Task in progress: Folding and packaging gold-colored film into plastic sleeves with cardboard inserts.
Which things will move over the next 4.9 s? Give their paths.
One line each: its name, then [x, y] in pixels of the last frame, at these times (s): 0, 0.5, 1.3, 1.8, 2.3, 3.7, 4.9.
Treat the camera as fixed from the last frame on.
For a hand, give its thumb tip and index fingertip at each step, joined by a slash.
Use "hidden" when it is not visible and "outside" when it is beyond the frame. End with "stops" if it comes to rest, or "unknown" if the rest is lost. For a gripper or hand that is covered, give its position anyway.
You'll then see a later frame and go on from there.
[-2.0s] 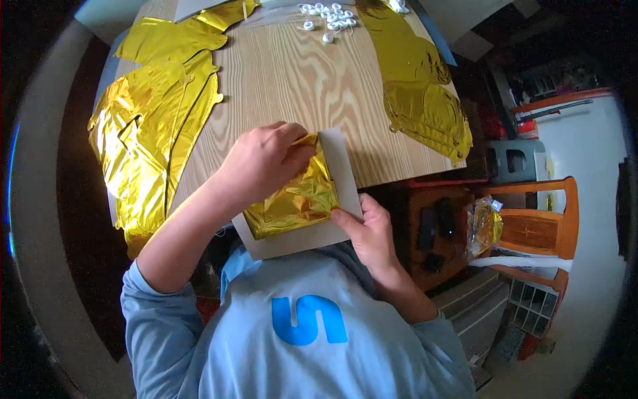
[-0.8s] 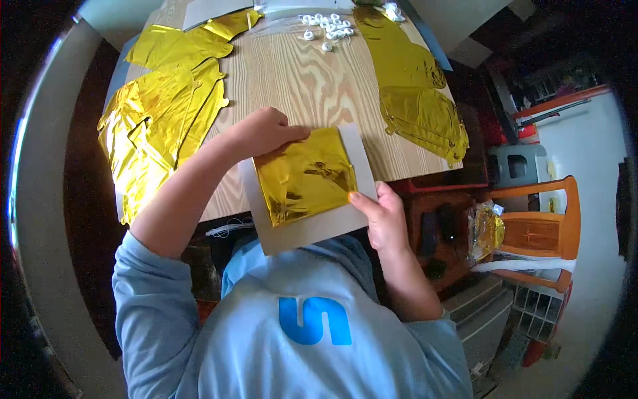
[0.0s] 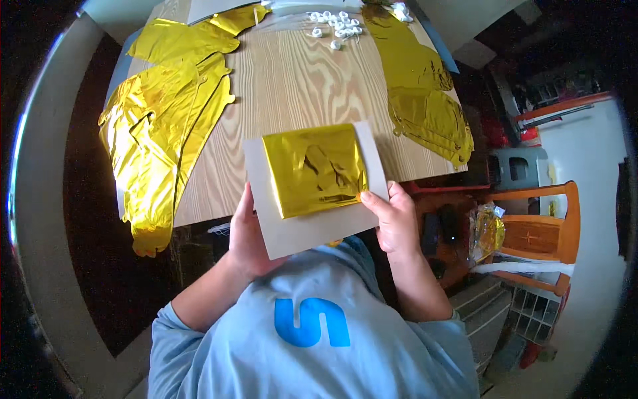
folded gold foil balloon: [314, 170] [309, 168] [303, 165] [300, 168] [300, 168] [302, 168] [288, 131]
cardboard insert with hang slot: [316, 188] [310, 182] [303, 181] [302, 183] [302, 183] [420, 148] [292, 122]
left hand: [247, 182]/[300, 176] [296, 184]/[292, 157] [320, 195]/[304, 138] [316, 203]/[297, 138] [294, 201]/[267, 140] [317, 207]/[297, 139] [275, 144]/[254, 90]
right hand: [363, 192]/[366, 182] [352, 189]/[357, 186] [353, 185]/[373, 159] [301, 171]/[322, 126] [305, 168]/[329, 123] [460, 179]/[455, 174] [315, 106]/[310, 84]

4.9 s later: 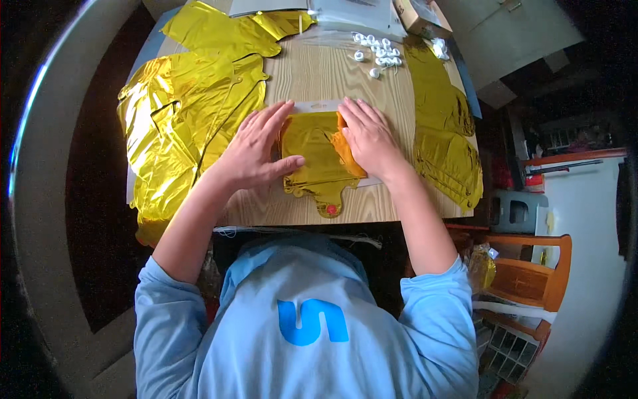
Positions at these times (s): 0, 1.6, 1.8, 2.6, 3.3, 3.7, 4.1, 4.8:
folded gold foil balloon: [315, 152] [323, 161] [324, 159] [328, 167] [322, 172] [328, 163] stops
cardboard insert with hang slot: [321, 145] [324, 159] stops
small white ribbon roll: [375, 73] [373, 111] [366, 211] hidden hidden hidden hidden hidden
left hand: [302, 164]/[290, 104] [285, 185]/[300, 163] [284, 173]/[298, 155] [287, 164]/[298, 151] [300, 221]/[309, 169] [322, 198]/[307, 142] [321, 190]/[304, 133] [329, 207]/[310, 150]
right hand: [344, 131]/[343, 108] [375, 112]/[378, 112] [371, 204]/[373, 203] [345, 191]/[351, 180] [357, 164]/[361, 136] [330, 164]/[343, 127] [327, 152]/[336, 114] [354, 11]/[369, 15]

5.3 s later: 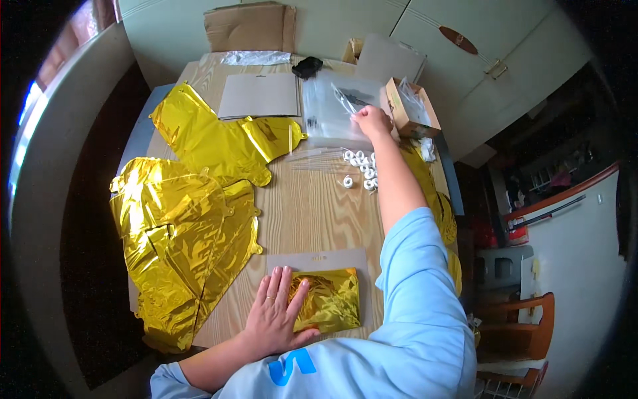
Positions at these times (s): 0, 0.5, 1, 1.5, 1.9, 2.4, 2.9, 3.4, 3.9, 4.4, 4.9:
folded gold foil balloon: [321, 301] [321, 301] [321, 302] [317, 333] [346, 344] [327, 333] [308, 339] [306, 338] [296, 345] [289, 347] [291, 375]
cardboard insert with hang slot: [318, 291] [318, 291] [319, 292] [317, 324] [350, 332] [330, 324] [307, 329] [302, 327] [293, 332] [288, 341] [292, 367]
clear plastic sleeve with warning text: [344, 104] [260, 170] [273, 217] [263, 242] [273, 255] [282, 270] [273, 290] [287, 305] [284, 328] [284, 336] [292, 364]
left hand: [319, 334]/[304, 284] [293, 222]/[299, 190] [245, 219]/[253, 203] [269, 273]/[277, 266] [272, 285]/[277, 280] [285, 299]/[288, 294] [288, 320]/[295, 311] [294, 346]/[307, 337] [286, 360]/[299, 353] [243, 351]/[222, 333] [256, 363]/[241, 318]
right hand: [352, 116]/[358, 116] [303, 182]/[312, 178] [324, 274]/[331, 251] [366, 356]/[359, 357] [357, 358]/[359, 347] [342, 344]/[341, 335] [321, 351]/[320, 337] [318, 353]/[314, 342] [310, 358]/[304, 345] [309, 359]/[306, 349] [369, 346]/[337, 344]

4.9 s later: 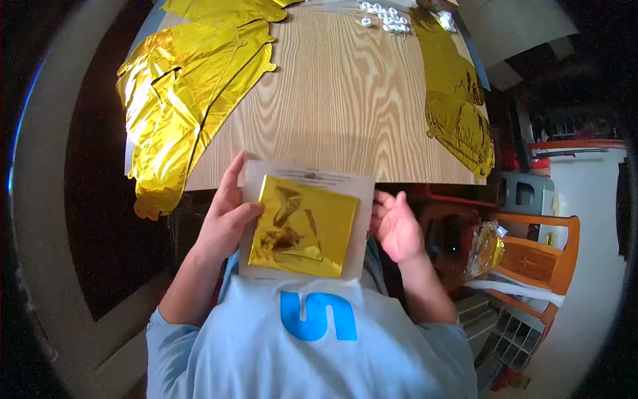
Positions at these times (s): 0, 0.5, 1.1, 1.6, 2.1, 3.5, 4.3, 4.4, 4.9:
folded gold foil balloon: [304, 226] [314, 230] [317, 220] [320, 223] [331, 220] [324, 160] [329, 155] [330, 155] [337, 152]
cardboard insert with hang slot: [306, 221] [311, 220] [312, 210] [315, 210] [323, 211] [317, 153] [320, 147] [322, 147] [328, 143]
clear plastic sleeve with warning text: [306, 211] [311, 218] [312, 210] [315, 210] [323, 211] [317, 153] [321, 148] [322, 148] [329, 145]
left hand: [260, 208]/[247, 151] [261, 249]/[263, 216] [266, 230]/[272, 211] [258, 182]/[272, 182] [271, 225]/[276, 201] [339, 149]/[326, 95] [312, 204]/[313, 155] [313, 201]/[312, 150] [310, 196]/[306, 137]
right hand: [401, 192]/[363, 191] [371, 234]/[354, 231] [378, 226]/[358, 217] [375, 199]/[358, 202] [380, 225]/[366, 221] [358, 211]/[352, 196] [335, 200]/[325, 197] stops

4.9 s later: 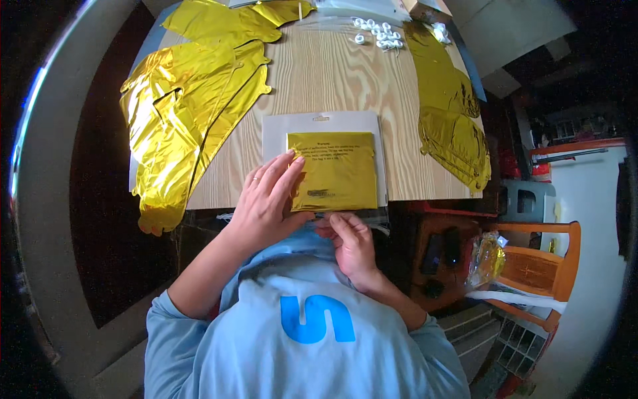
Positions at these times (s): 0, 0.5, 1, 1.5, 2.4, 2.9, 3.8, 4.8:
folded gold foil balloon: [332, 172] [327, 164] [322, 163] [310, 159] [312, 149] stops
cardboard insert with hang slot: [324, 163] [320, 155] [315, 154] [304, 153] [305, 143] stops
clear plastic sleeve with warning text: [324, 165] [320, 157] [315, 156] [304, 154] [302, 143] stops
clear plastic straw: hidden hidden hidden hidden hidden [336, 26] [364, 148] [366, 149]
left hand: [307, 215]/[301, 159] [301, 210]/[299, 155] [316, 204]/[326, 166] [344, 199]/[363, 173] [322, 203]/[326, 154] [321, 206]/[326, 162] [314, 193]/[323, 181] [315, 201]/[339, 187]
right hand: [335, 216]/[326, 214] [345, 214]/[335, 211] [356, 203]/[340, 209] [348, 211]/[332, 215] [375, 62]/[376, 68] [369, 33]/[366, 30] [364, 185]/[372, 179] [371, 203]/[372, 192]

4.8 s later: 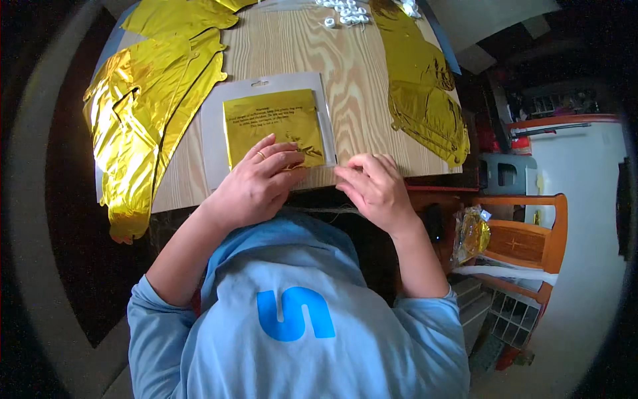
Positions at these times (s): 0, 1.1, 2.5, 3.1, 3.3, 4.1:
folded gold foil balloon: [274, 131] [274, 131] [274, 131] [283, 150] [291, 157] [485, 225]
cardboard insert with hang slot: [267, 126] [267, 126] [267, 126] [276, 144] [284, 149] [483, 223]
clear plastic sleeve with warning text: [267, 128] [266, 128] [270, 136] [276, 144] [284, 149] [478, 226]
clear plastic straw: [330, 128] [328, 122] [328, 122] [336, 130] [348, 135] hidden
left hand: [281, 189]/[305, 172] [289, 202]/[306, 175] [221, 231]/[203, 209] [231, 206]/[227, 170] [244, 210]/[260, 184] [304, 248]/[323, 244]
right hand: [342, 186]/[342, 173] [317, 242]/[322, 238] [327, 185]/[320, 168] [326, 176]/[345, 154] [336, 187]/[355, 170] [466, 194]/[463, 193]

